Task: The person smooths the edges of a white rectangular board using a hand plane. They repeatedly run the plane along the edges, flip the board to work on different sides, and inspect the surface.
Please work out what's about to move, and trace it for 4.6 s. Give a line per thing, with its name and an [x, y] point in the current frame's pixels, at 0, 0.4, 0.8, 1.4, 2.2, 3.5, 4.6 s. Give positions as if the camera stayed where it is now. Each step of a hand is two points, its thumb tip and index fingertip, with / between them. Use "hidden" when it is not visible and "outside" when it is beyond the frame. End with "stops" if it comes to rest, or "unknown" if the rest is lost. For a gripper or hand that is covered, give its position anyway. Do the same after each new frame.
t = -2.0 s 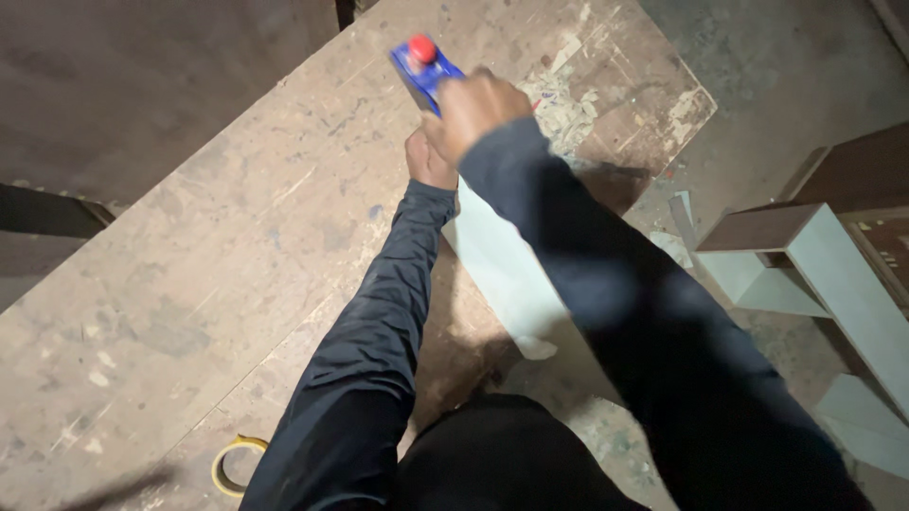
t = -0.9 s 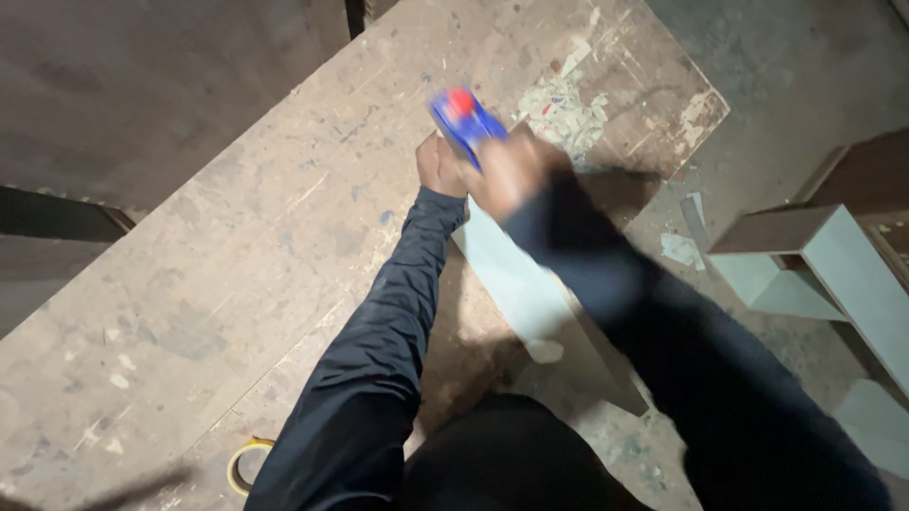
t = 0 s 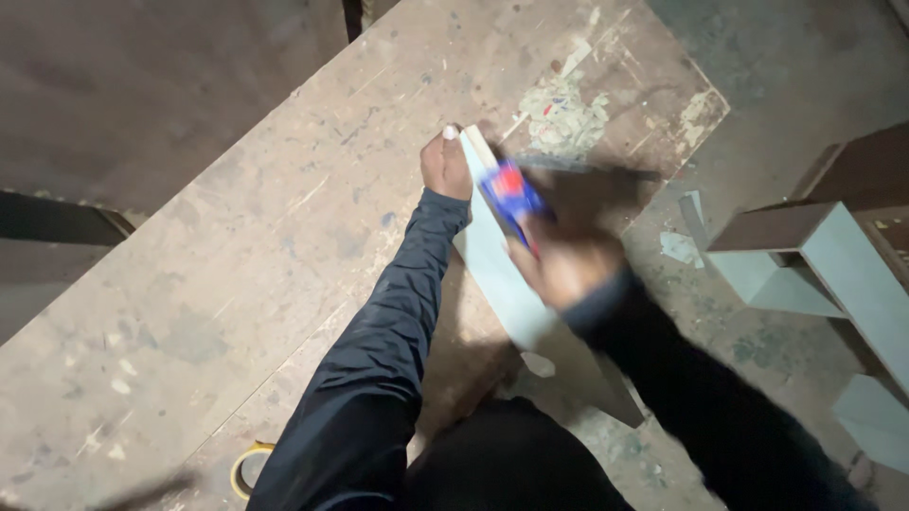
white rectangular board: [517, 287] [519, 273] [525, 275] [489, 251] [452, 194] [524, 289] [521, 270]
blue hand plane with red knob: [531, 227] [460, 84] [690, 288] [744, 466] [621, 338] [512, 154] [494, 82]
left hand: [449, 128]/[467, 148] [447, 122]/[466, 132] [448, 125]/[461, 141] [427, 121]/[425, 116] [425, 115]/[419, 107] [443, 126]/[462, 140] [444, 118]/[464, 137]
right hand: [508, 241]/[528, 224] [447, 95]/[472, 86] [641, 262]/[668, 274] [634, 431]/[650, 402] [554, 336]/[576, 319] [484, 180]/[505, 160] [476, 84]/[495, 84]

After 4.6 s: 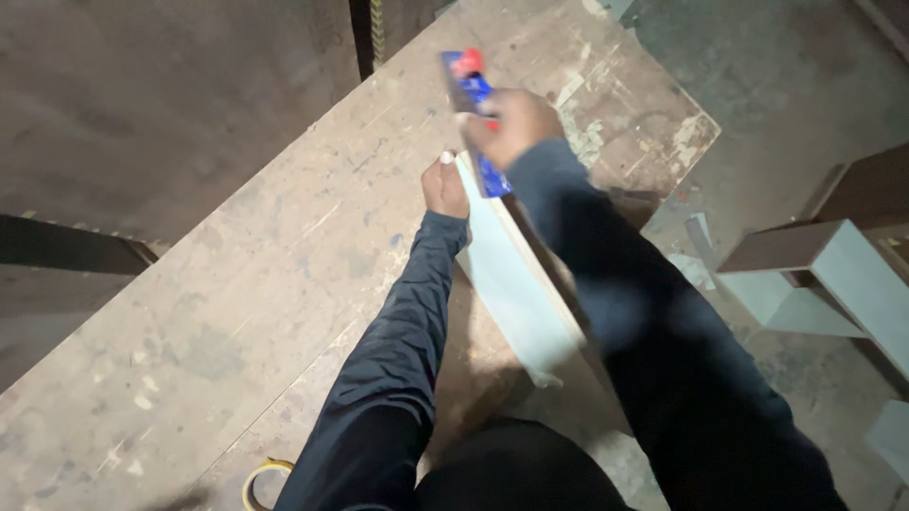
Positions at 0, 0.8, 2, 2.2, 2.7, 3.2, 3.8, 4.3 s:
white rectangular board: [523, 291] [563, 298] [567, 290] [550, 273] [547, 293] [539, 292] [520, 273] [713, 344]
blue hand plane with red knob: [480, 122] [584, 254] [584, 263] stops
left hand: [444, 153]/[464, 169] [491, 165]/[488, 146] [543, 251]/[559, 200] [631, 404]/[660, 388] [533, 284]/[561, 268] [552, 284]/[571, 256] [599, 370]/[607, 340] [692, 333]/[681, 300]
right hand: [468, 123]/[487, 122] [574, 263]/[577, 246] [600, 374]/[600, 360] [585, 370]/[588, 358] [588, 373]/[590, 359] [575, 385]/[578, 371] [565, 388]/[569, 376] [580, 433]/[590, 404]

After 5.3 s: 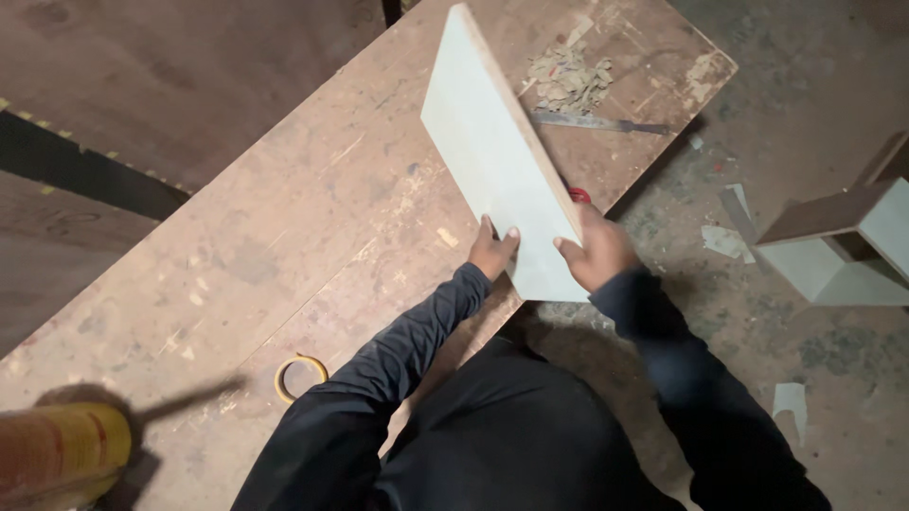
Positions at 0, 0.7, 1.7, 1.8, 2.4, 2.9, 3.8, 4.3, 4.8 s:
white rectangular board: [500, 163] [478, 182] [465, 183] [466, 186] [479, 196] [471, 191] [479, 209] [480, 185] [471, 204]
blue hand plane with red knob: [578, 196] [578, 196] [547, 192] [541, 196] [642, 175] [575, 249] [426, 84] [599, 277] [447, 104]
left hand: [514, 228]/[484, 214] [438, 125]/[393, 63] [426, 144]/[397, 78] [426, 146]/[396, 80] [432, 147]/[405, 86] [431, 138]/[394, 70] [438, 133]/[403, 69] [444, 144]/[403, 72] [440, 146]/[407, 72]
right hand: [558, 241]/[569, 212] [535, 239]/[541, 211] [549, 217]/[558, 181] [542, 216]/[553, 179] [607, 215]/[612, 197] [565, 281]/[570, 258] [420, 112]/[436, 99] [588, 309]/[595, 281] [434, 133]/[452, 120]

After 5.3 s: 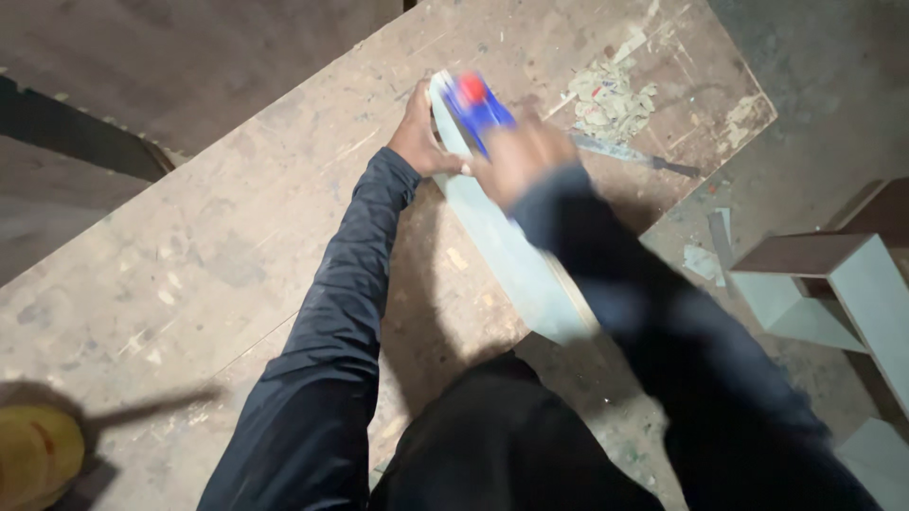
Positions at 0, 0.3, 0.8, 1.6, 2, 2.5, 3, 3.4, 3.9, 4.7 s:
blue hand plane with red knob: [493, 128] [580, 284] [428, 52] [524, 200] [428, 51] [587, 290] [434, 47] [578, 287] [481, 110] [592, 316]
left hand: [471, 172]/[440, 82] [476, 179]/[443, 86] [472, 178]/[441, 82] [423, 100]/[444, 120] [418, 98]/[445, 115] [427, 102]/[446, 119] [422, 103]/[445, 117] [431, 98]/[447, 120] [434, 104]/[448, 114] [434, 95]/[450, 118]
right hand: [478, 171]/[502, 155] [560, 305]/[572, 274] [418, 75]/[441, 61] [508, 221]/[519, 192] [414, 88]/[440, 76] [566, 309]/[570, 278] [422, 85]/[445, 71] [560, 308]/[563, 275] [463, 141]/[486, 131] [574, 346]/[583, 310]

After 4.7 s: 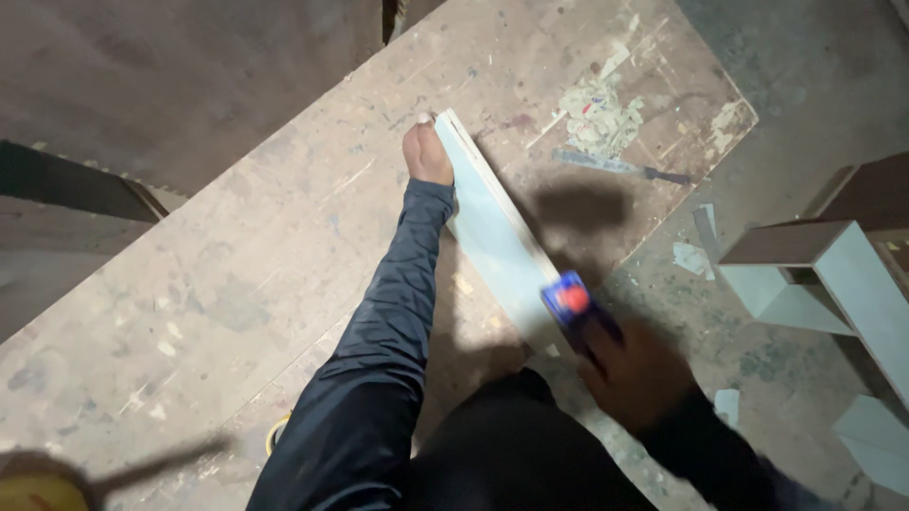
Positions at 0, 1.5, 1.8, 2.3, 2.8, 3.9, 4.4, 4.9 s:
white rectangular board: [506, 255] [482, 237] [459, 217] [468, 232] [435, 193] [495, 246] [496, 253] [504, 254]
blue hand plane with red knob: [594, 332] [656, 413] [562, 289] [652, 432] [552, 269] [550, 212] [529, 186] [558, 237]
left hand: [423, 116]/[440, 137] [397, 102]/[412, 120] [407, 106]/[405, 103] [407, 105]/[408, 111] [402, 109]/[399, 111] [432, 106]/[444, 126] [416, 106]/[440, 124] [428, 108]/[449, 127]
right hand: [578, 363]/[585, 326] [635, 442]/[653, 421] [562, 329]/[574, 309] [631, 455]/[648, 428] [552, 309]/[562, 298] [538, 244]/[555, 226] [517, 216]/[530, 206] [546, 267]/[561, 244]

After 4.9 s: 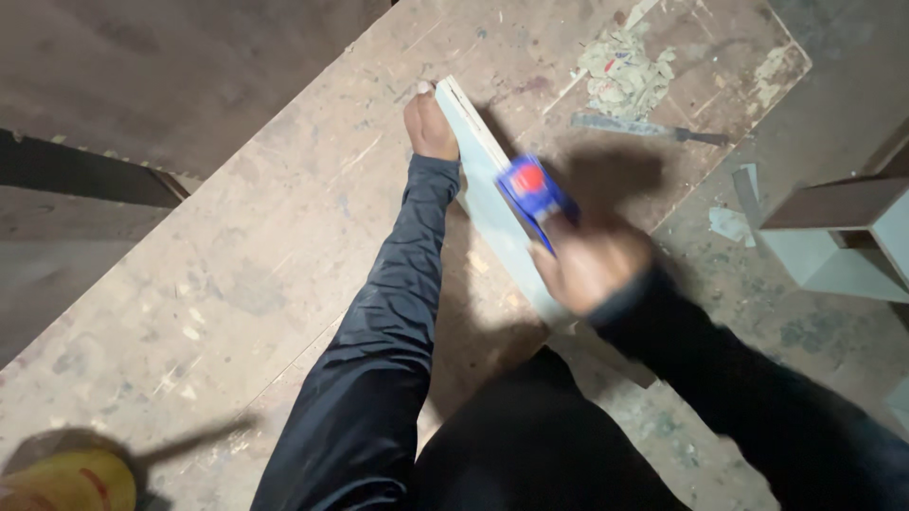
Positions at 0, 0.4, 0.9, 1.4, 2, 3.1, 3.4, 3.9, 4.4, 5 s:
white rectangular board: [508, 238] [519, 246] [516, 237] [520, 245] [518, 236] [521, 234] [520, 255] [523, 256] [497, 225] [434, 157]
blue hand plane with red knob: [554, 220] [439, 53] [593, 288] [444, 49] [599, 300] [631, 338] [526, 170] [464, 84] [669, 403] [540, 232]
left hand: [423, 88]/[448, 107] [442, 94]/[436, 90] [431, 91]/[451, 113] [445, 103]/[438, 87] [433, 91]/[454, 111] [438, 90]/[457, 112] [435, 91]/[457, 112] [452, 101]/[454, 98] [429, 94]/[428, 98] [416, 93]/[405, 97]
right hand: [540, 251]/[557, 228] [430, 90]/[452, 74] [573, 308]/[586, 280] [430, 86]/[456, 69] [580, 322]/[587, 285] [613, 368]/[624, 336] [514, 206]/[531, 184] [459, 124]/[474, 106] [651, 430]/[665, 408] [545, 279]/[557, 261]

